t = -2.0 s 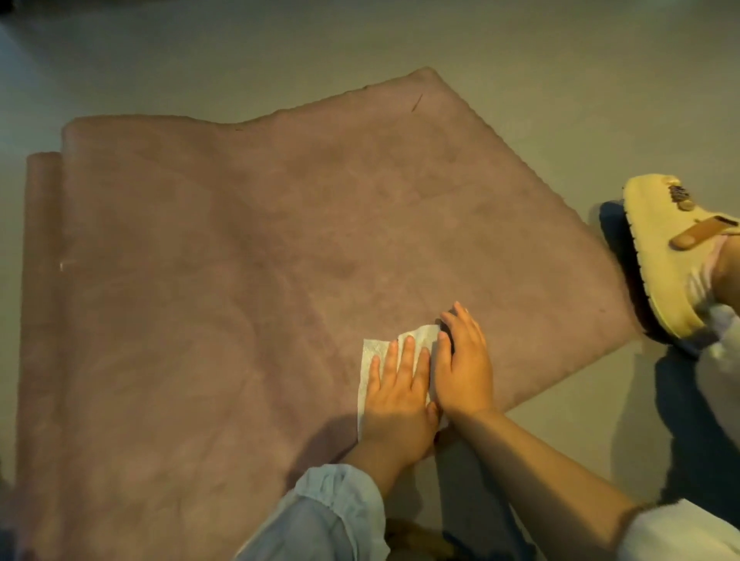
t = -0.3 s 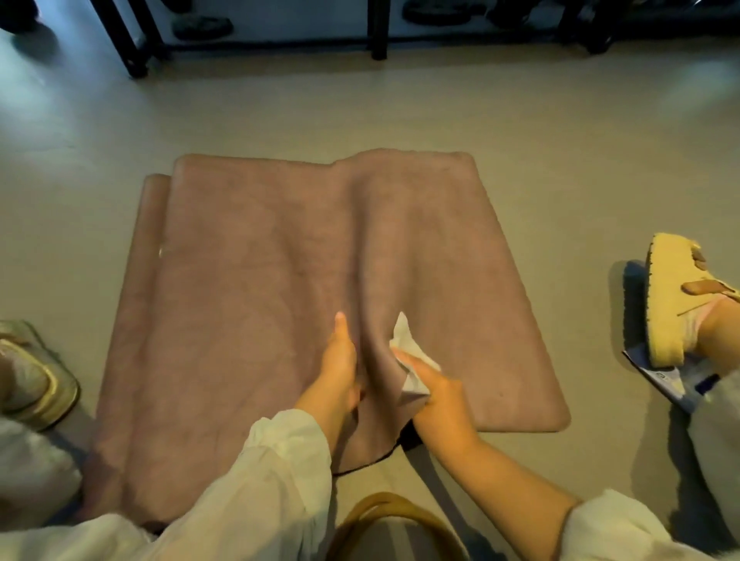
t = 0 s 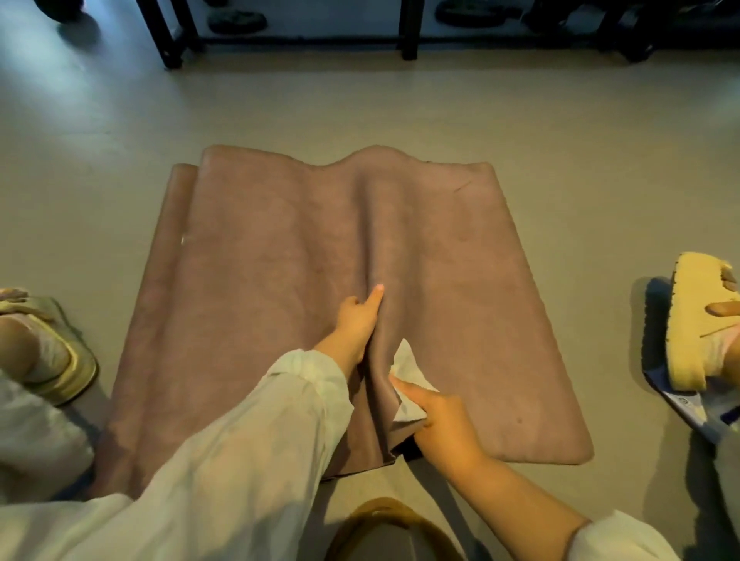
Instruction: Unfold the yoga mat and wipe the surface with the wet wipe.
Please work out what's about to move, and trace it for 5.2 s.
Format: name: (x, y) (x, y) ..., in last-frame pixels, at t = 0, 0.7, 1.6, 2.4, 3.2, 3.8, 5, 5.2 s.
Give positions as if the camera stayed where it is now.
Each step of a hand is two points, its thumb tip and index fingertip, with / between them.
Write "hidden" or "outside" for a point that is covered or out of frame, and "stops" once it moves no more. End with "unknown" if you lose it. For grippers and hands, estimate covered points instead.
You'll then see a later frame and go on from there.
mauve yoga mat: (353, 312) (326, 297) (265, 303) stops
white wet wipe: (409, 384) (308, 377) (185, 364) (216, 299) (250, 302) (265, 258) (342, 272) (365, 271)
left hand: (382, 286)/(374, 306) (261, 291)/(266, 281) (148, 348)/(161, 341) (167, 363)/(152, 341) (190, 373)/(153, 328) (190, 373)/(175, 318) (207, 366)/(235, 317) (201, 367)/(236, 318)
right hand: (414, 413)/(384, 372) (305, 442)/(277, 354) (135, 405)/(139, 372) (182, 333)/(179, 300) (222, 330)/(222, 295) (233, 272)/(237, 245) (318, 275)/(325, 254) (339, 272)/(355, 254)

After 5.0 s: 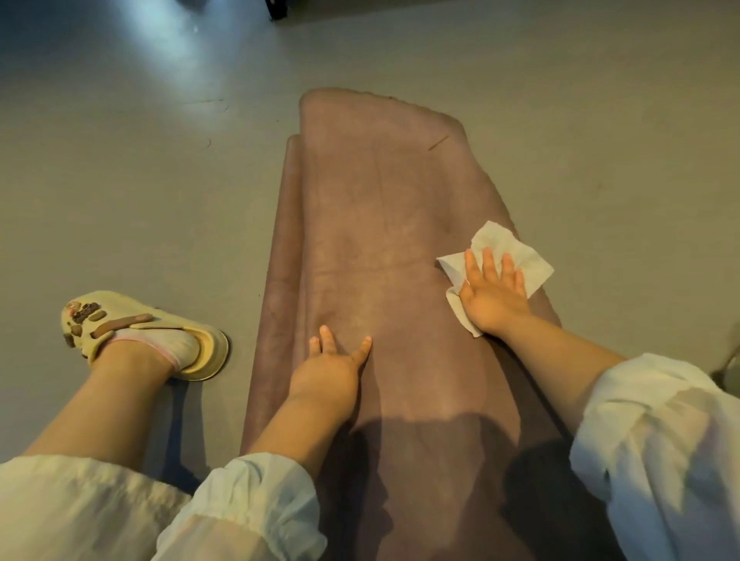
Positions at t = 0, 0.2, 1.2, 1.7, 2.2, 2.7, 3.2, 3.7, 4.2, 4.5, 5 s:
white wet wipe: (494, 275) (524, 274) (381, 412) (385, 426) (386, 550) (400, 484) (443, 448) (424, 279) (490, 497) (512, 510) (493, 334)
left hand: (341, 385)/(369, 327) (336, 387)/(370, 328) (352, 374)/(358, 325) (421, 440)/(417, 365) outside/(425, 529) (447, 490)/(427, 406) (470, 464)/(477, 389) (442, 275)/(433, 239) (538, 541)/(528, 500) (569, 545)/(578, 475) (532, 334)/(513, 290)
right hand: (464, 278)/(469, 249) (490, 275)/(508, 250) (353, 463)/(346, 400) (468, 398)/(445, 389) (483, 419)/(471, 378) (528, 421)/(513, 387) (557, 438)/(541, 404) (559, 433)/(541, 401) (576, 426)/(552, 401) (628, 425)/(596, 404) (627, 402)/(611, 379)

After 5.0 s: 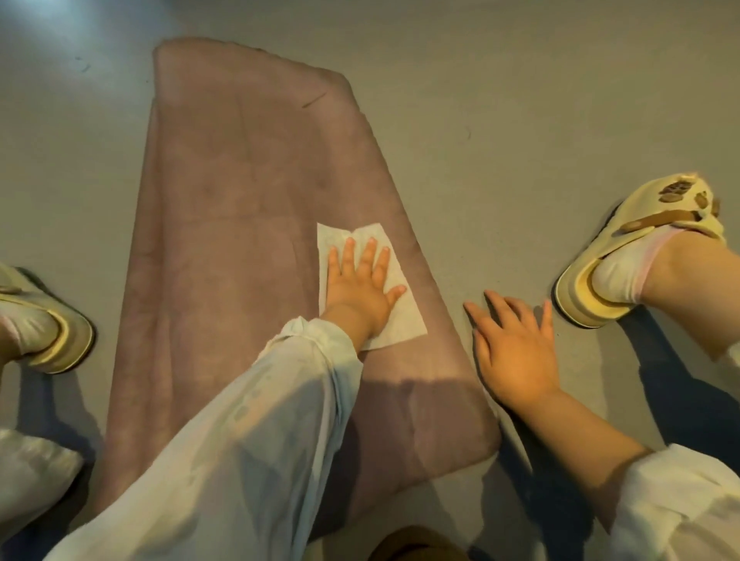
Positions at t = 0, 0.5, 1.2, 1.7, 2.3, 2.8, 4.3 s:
mauve yoga mat: (277, 278) (277, 278) (277, 278) (277, 278) (277, 278) (277, 278) (266, 288)
white wet wipe: (368, 286) (381, 256) (447, 448) (352, 407) (221, 415) (94, 476) outside
left hand: (401, 281)/(385, 241) (408, 251)/(412, 220) (488, 471)/(506, 413) (365, 394)/(367, 339) (224, 417)/(226, 367) (84, 473)/(89, 442) (119, 534)/outside
right hand: (478, 330)/(472, 313) (479, 326)/(475, 302) (494, 322)/(485, 302) (396, 316)/(391, 289) (246, 388)/(247, 336) (194, 426)/(199, 378) (233, 457)/(201, 416)

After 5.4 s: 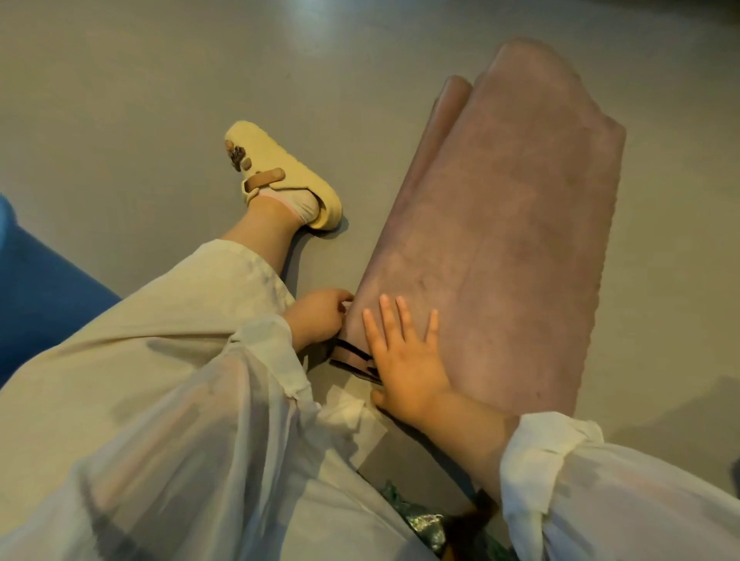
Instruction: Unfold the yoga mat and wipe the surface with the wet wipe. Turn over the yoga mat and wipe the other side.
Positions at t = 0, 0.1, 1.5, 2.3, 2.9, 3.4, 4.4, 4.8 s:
mauve yoga mat: (491, 243) (487, 247) (544, 230) (621, 224) (619, 239) (610, 250) (566, 244) (546, 220)
left hand: (347, 309)/(353, 297) (351, 304)/(361, 274) (487, 265)/(494, 257) (656, 309)/(708, 269) (675, 314)/(672, 300) (520, 236)/(606, 198) (503, 240)/(501, 230) (613, 250)/(593, 239)
right hand: (367, 385)/(368, 304) (370, 375)/(370, 304) (522, 320)/(578, 225) outside (691, 320)/(721, 286) (657, 340)/(672, 321) (738, 402)/(717, 352) outside

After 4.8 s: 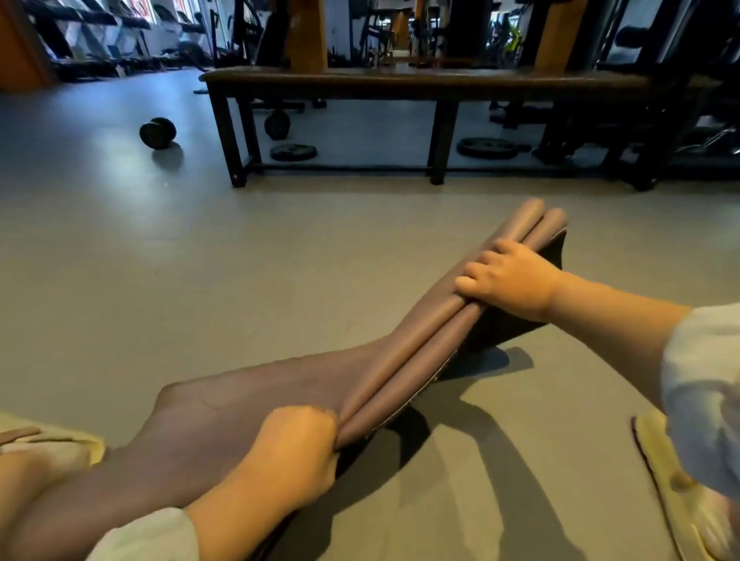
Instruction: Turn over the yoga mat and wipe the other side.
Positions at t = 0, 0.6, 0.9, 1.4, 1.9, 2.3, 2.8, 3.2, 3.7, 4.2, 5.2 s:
mauve yoga mat: (330, 387) (435, 390) (430, 394) (434, 393) (436, 396) (434, 400) (404, 400) (409, 399) (399, 366) (409, 332) (429, 402)
left hand: (340, 440)/(329, 428) (397, 416)/(418, 388) (299, 411)/(302, 382) (343, 371)/(311, 368) (368, 378)/(361, 386) (361, 420)/(356, 393) (362, 472)/(334, 447) (324, 367)/(331, 378) (346, 323)/(347, 323) (362, 300)/(349, 283) outside/(351, 511)
right hand: (484, 289)/(472, 282) (481, 421)/(485, 375) (464, 379)/(481, 362) (459, 387)/(527, 424) (480, 399)/(509, 402) (479, 393)/(498, 372) (468, 390)/(485, 360) (498, 315)/(490, 327) (437, 304)/(458, 255) (482, 302)/(496, 254) outside/(366, 543)

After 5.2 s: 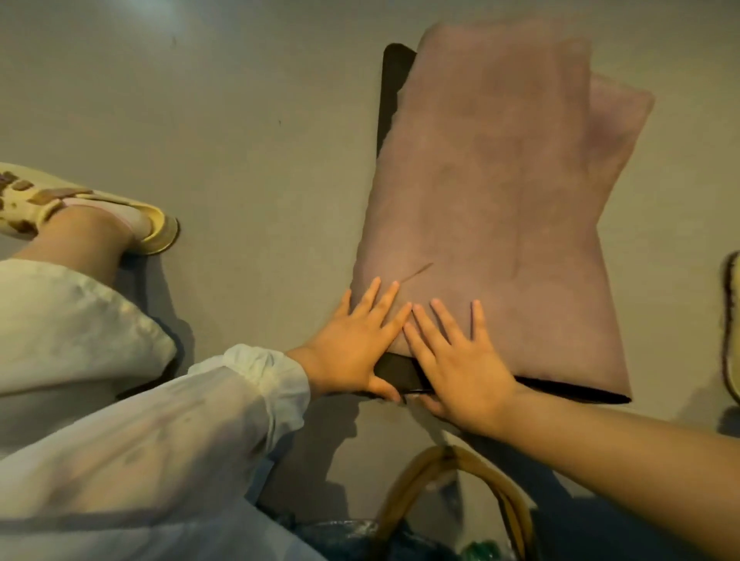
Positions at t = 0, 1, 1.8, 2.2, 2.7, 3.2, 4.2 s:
white wet wipe: hidden (239, 473) (293, 364) (400, 243) (419, 76) (416, 176) (378, 243)
left hand: (401, 392)/(408, 296) (270, 443)/(295, 420) (289, 326)/(289, 329) (330, 225)/(340, 190) (339, 162)/(354, 143) (358, 240)/(348, 236) (323, 285)/(337, 280)
right hand: (424, 404)/(419, 322) (422, 425)/(385, 376) (282, 356)/(273, 304) (415, 226)/(390, 182) (448, 61)/(440, 63) (383, 172)/(382, 174) (328, 268)/(328, 237)

